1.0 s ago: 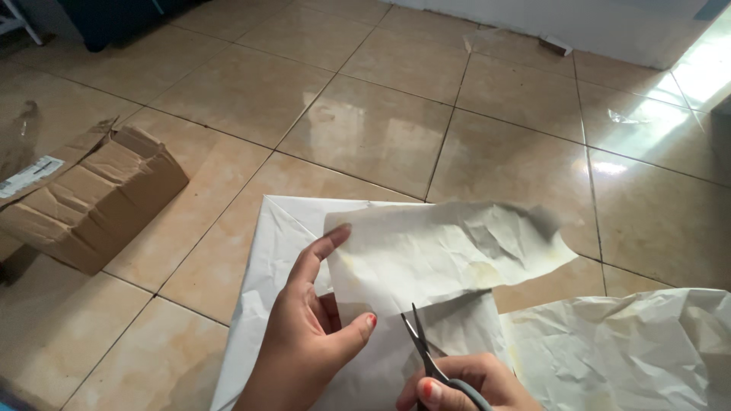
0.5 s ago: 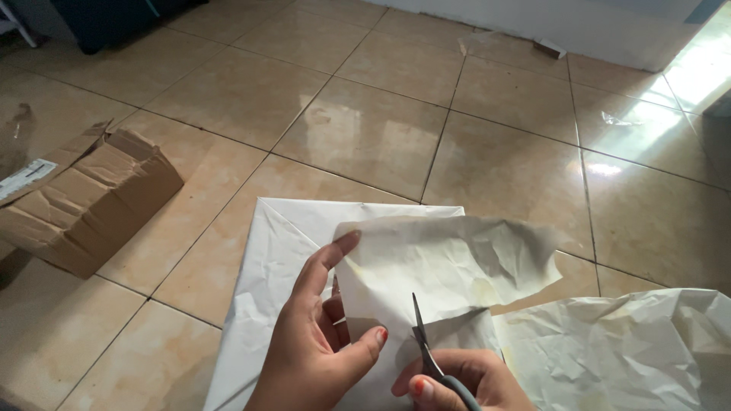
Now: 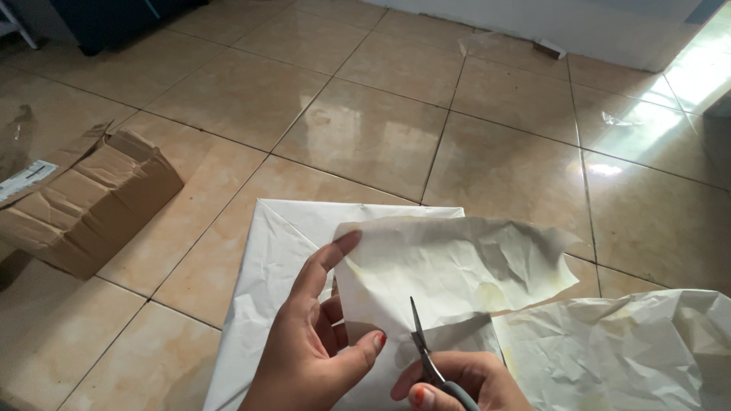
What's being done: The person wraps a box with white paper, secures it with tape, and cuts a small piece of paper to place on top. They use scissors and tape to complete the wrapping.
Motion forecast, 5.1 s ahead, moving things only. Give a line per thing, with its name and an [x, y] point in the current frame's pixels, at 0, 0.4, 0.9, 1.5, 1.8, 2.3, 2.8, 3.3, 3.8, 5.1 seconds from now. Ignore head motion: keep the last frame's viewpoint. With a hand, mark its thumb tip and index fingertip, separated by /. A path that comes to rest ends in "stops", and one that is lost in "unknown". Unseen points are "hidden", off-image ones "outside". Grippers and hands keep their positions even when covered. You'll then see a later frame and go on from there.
gray-handled scissors: [429, 365] [430, 366] [429, 364] [425, 360] [425, 360] [425, 355] [429, 354] [428, 356] [421, 355] [406, 361]
crumpled white paper strip: [453, 267] [452, 267] [453, 265] [447, 265] [451, 270] [464, 276] [457, 285] [446, 284] [449, 289] [436, 295]
left hand: [378, 341]/[356, 240] [375, 343]/[354, 238] [376, 342]/[355, 237] [376, 339]/[353, 234] [379, 341]/[358, 236] [383, 347]/[360, 233] [384, 360]/[369, 239] [390, 362]/[366, 238] [373, 307]/[358, 250] [367, 307]/[360, 247]
right hand: [415, 390]/[409, 400] [416, 393]/[409, 402] [414, 391]/[407, 398] [409, 385]/[406, 394] [407, 383]/[404, 389] [407, 375]/[399, 383] [415, 368]/[401, 369] [421, 374]/[401, 363] [402, 377]/[387, 361] [392, 388]/[404, 312]

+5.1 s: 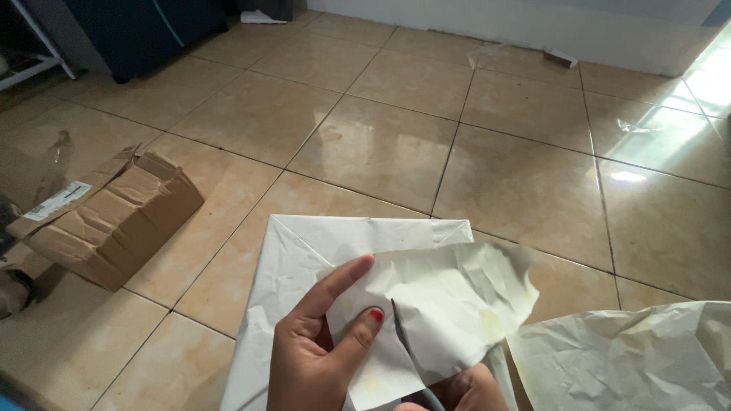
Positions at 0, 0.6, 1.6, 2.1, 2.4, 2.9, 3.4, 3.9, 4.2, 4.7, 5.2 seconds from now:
gray-handled scissors: [418, 374] [421, 367] [424, 356] [430, 353] [433, 351] [516, 297] [480, 304] [458, 303] [448, 296] [460, 276] [460, 276]
crumpled white paper strip: [445, 308] [450, 306] [463, 313] [473, 310] [480, 310] [563, 302] stops
small white paper piece: hidden hidden [382, 323] [390, 323] [394, 324] [343, 313] [378, 336] [375, 288] [345, 289] [383, 335] [373, 291]
left hand: [378, 319]/[371, 261] [386, 316]/[378, 258] [399, 337]/[399, 276] [407, 344]/[406, 278] [409, 347]/[411, 280] [336, 286]/[332, 273] [350, 317]/[374, 316] [369, 311]/[363, 269] [338, 301]/[344, 261] [355, 339]/[392, 307] [341, 293]/[340, 279]
right hand: [404, 401]/[416, 325] [407, 392]/[410, 319] [396, 410]/[404, 303] [393, 405]/[400, 316] [409, 392]/[413, 326] [491, 308]/[486, 286] [436, 318]/[462, 285] [452, 325]/[480, 300] [453, 317]/[469, 299] [419, 302]/[419, 263] [410, 286]/[423, 248]

